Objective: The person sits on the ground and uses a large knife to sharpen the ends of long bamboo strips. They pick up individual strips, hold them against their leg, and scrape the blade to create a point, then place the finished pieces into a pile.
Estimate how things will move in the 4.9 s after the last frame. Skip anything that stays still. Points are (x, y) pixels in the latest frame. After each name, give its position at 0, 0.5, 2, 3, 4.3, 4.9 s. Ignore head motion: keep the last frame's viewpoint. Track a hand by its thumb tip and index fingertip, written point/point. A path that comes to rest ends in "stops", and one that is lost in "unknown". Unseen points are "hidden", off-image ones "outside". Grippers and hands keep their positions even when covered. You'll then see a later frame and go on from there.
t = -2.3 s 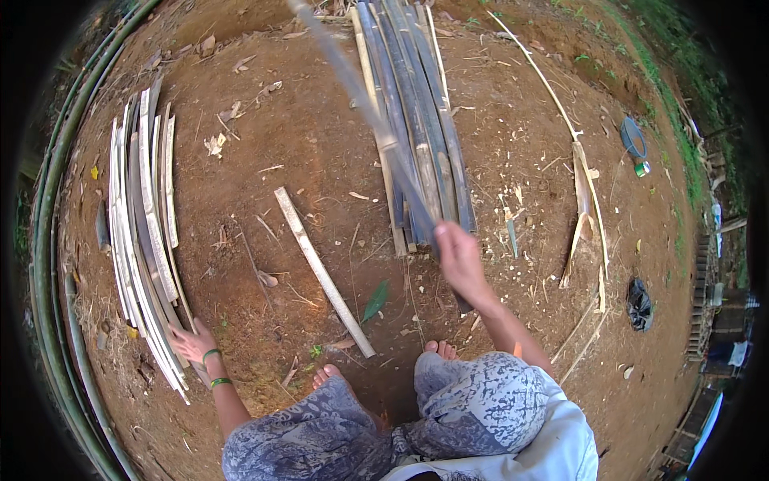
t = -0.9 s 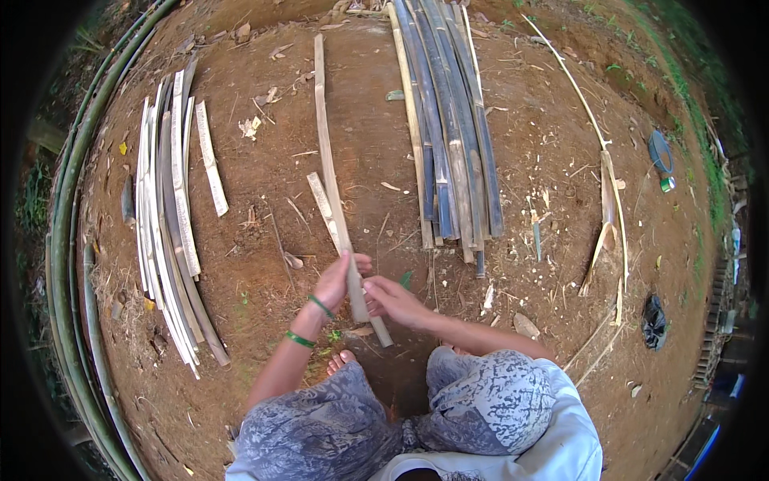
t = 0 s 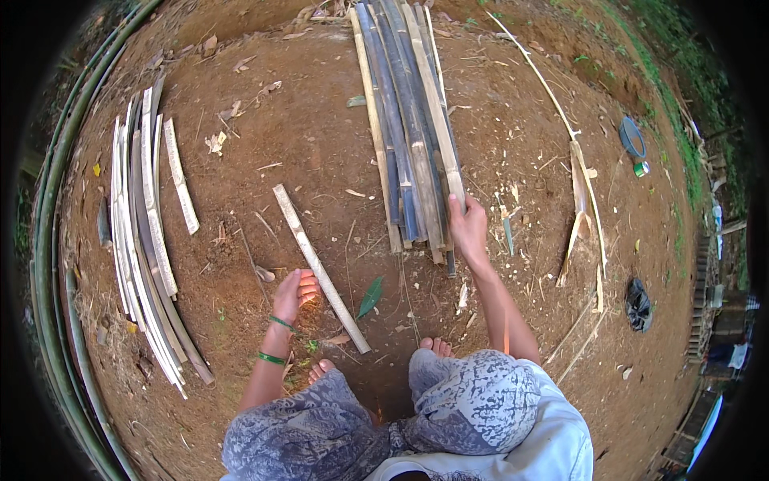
short pale bamboo slat: (179, 178) (169, 181) (193, 324) outside hidden hidden
bamboo slat with pale inside and grey back: (317, 269) (317, 269) (222, 306) outside (183, 244) (416, 140)
left hand: (296, 269)/(310, 272) (210, 228)/(197, 225) (273, 314)/(274, 311) outside (243, 378)/(248, 384) (309, 304)/(305, 285)
right hand: (454, 198)/(458, 196) (450, 201)/(462, 177) (308, 352)/(306, 331) (250, 325)/(247, 309) (282, 308)/(283, 302) (415, 162)/(423, 148)

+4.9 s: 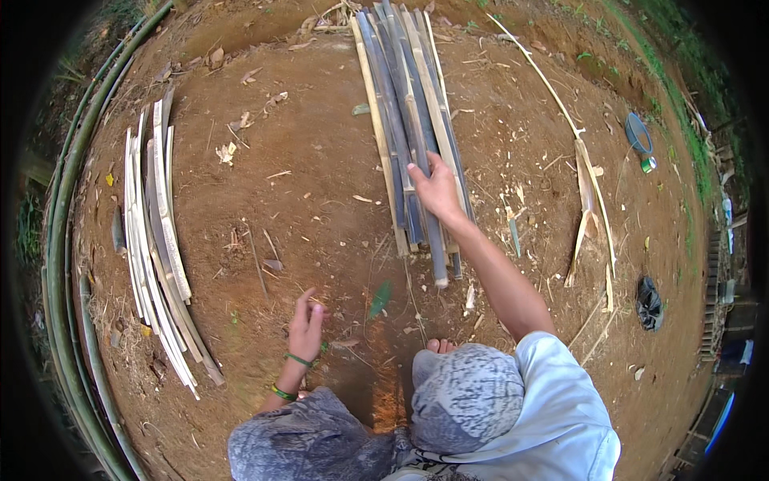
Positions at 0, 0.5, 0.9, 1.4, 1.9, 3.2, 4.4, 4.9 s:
bamboo slat with pale inside and grey back: (417, 144) (434, 165) (430, 154) hidden hidden hidden hidden hidden
wide bamboo slat with pale inside and dark back: (162, 204) (162, 204) (162, 204) (160, 188) (169, 203) (329, 227) (433, 121) (427, 121)
left hand: (318, 306)/(314, 288) (253, 324)/(240, 313) (201, 310)/(179, 308) (196, 269)/(178, 272) (191, 264)/(194, 265) (376, 337)/(387, 335) (282, 296)/(282, 296) (198, 293)/(185, 292)
right hand: (416, 166)/(424, 152) (437, 182)/(442, 167) (441, 184)/(448, 166) (428, 228)/(425, 214) (390, 253)/(386, 244) (362, 285)/(354, 276) (437, 168)/(457, 146) (440, 173)/(454, 144)

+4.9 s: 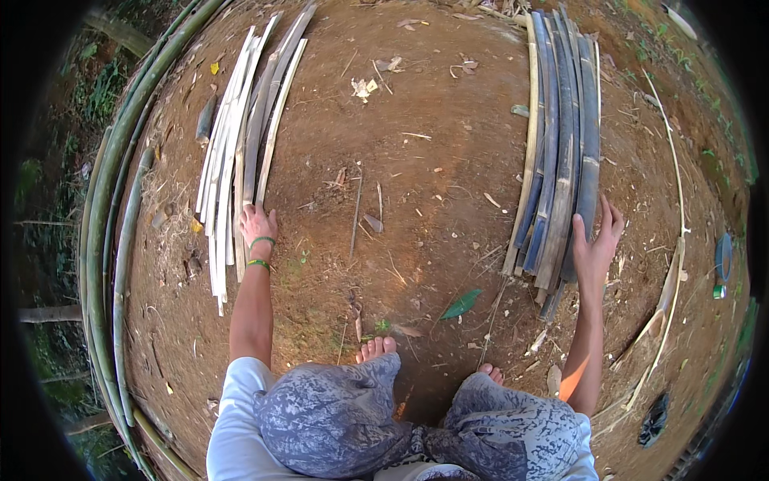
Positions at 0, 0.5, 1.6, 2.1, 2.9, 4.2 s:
thin bamboo strip with pale inside and grey back: (275, 118) (274, 118) (551, 188) (385, 182) (244, 434) (173, 364)
left hand: (272, 213)/(257, 206) (266, 208)/(259, 207) (488, 276)/(496, 271) (390, 259)/(403, 271) (256, 429)/(261, 420) (239, 347)/(237, 346)
right hand: (582, 217)/(605, 196) (573, 229)/(590, 206) (507, 246)/(510, 229) (419, 268)/(415, 245) (298, 264)/(297, 254) (322, 320)/(320, 306)

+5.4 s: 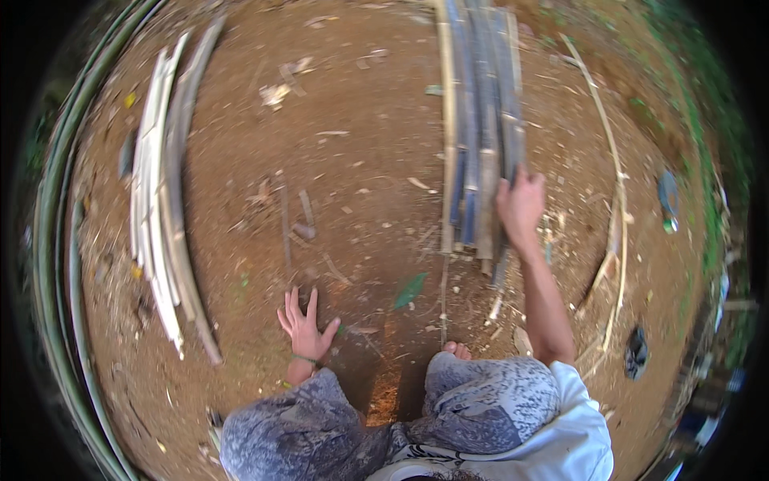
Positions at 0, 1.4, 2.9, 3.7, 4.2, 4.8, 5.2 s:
thin bamboo strip with pale inside and grey back: (511, 150) (491, 125) (491, 125) (491, 125) (491, 125) (491, 125) hidden
long wide brown bamboo slat: (178, 234) (261, 234) (266, 229) (273, 215) (273, 215) (262, 197) (256, 130)
large knife with holed blade: hidden hidden hidden (134, 419) (331, 257) (371, 250) (404, 227)
left hand: (333, 322)/(307, 290) (254, 271)/(287, 274) (321, 369)/(315, 367) (189, 436)/(155, 422) (332, 350)/(334, 323) (276, 336)/(255, 334) (206, 308)/(184, 300)
right hand: (506, 181)/(523, 167) (363, 264)/(360, 256) (269, 239)/(270, 231) (228, 272)/(243, 277) (315, 300)/(317, 287) (369, 297)/(382, 278) (414, 286)/(425, 268)

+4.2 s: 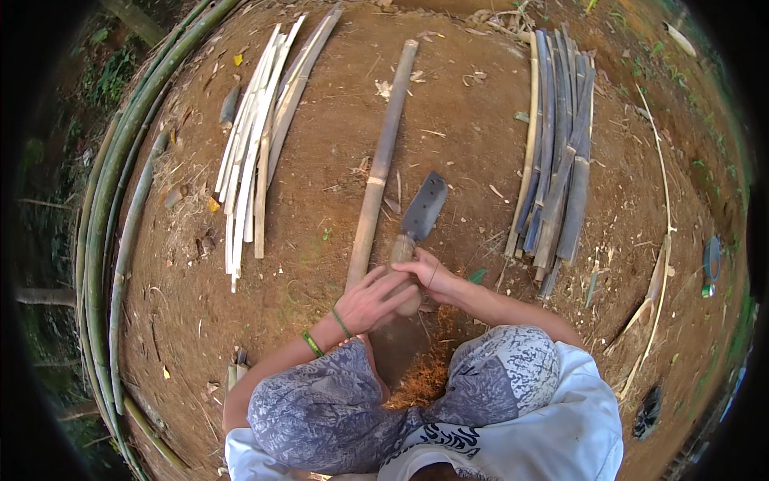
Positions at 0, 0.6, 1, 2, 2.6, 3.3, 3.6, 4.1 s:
long wide brown bamboo slat: (377, 180) (361, 169) (372, 112) (461, 473) outside outside outside outside
large knife with holed blade: (416, 228) (445, 238) (482, 217) outside outside outside outside outside
left hand: (392, 308)/(405, 281) (338, 292)/(319, 285) (291, 240)/(272, 227) (378, 434)/(397, 425) outside outside outside outside
right hand: (393, 259)/(394, 253) (434, 276)/(448, 265) (480, 267)/(491, 256) outside outside outside outside outside

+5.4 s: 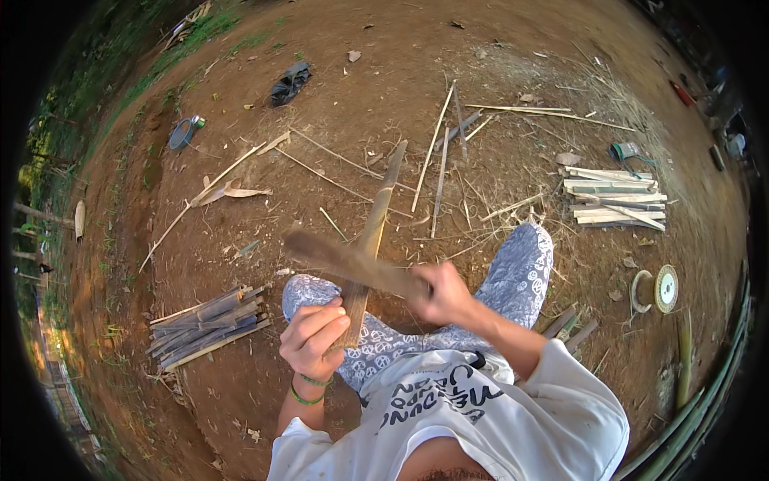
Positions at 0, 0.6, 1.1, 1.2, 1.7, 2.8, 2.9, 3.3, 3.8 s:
long wide brown bamboo slat: (370, 240) (336, 241) (355, 222) (375, 215) (352, 218) (326, 237) (326, 240) (315, 245) (329, 225)
large knife with holed blade: (370, 271) (346, 256) (385, 232) (398, 211) (362, 246) (364, 223) (348, 245) (339, 266) (369, 229)
left hand: (350, 333)/(344, 318) (218, 415)/(258, 361) (278, 391)/(297, 373) (291, 397)/(306, 377) (255, 382)/(277, 377) (190, 443)/(219, 407) (194, 444)/(226, 413) (185, 425)/(209, 401) (172, 402)/(194, 387)
right hand: (416, 281)/(415, 272) (387, 294)/(392, 292) (404, 268)/(406, 267) (408, 261)/(412, 262) (404, 258)/(406, 256) (387, 282)/(389, 282) (385, 284)/(386, 281) (387, 279)/(389, 275) (395, 262)/(398, 263)

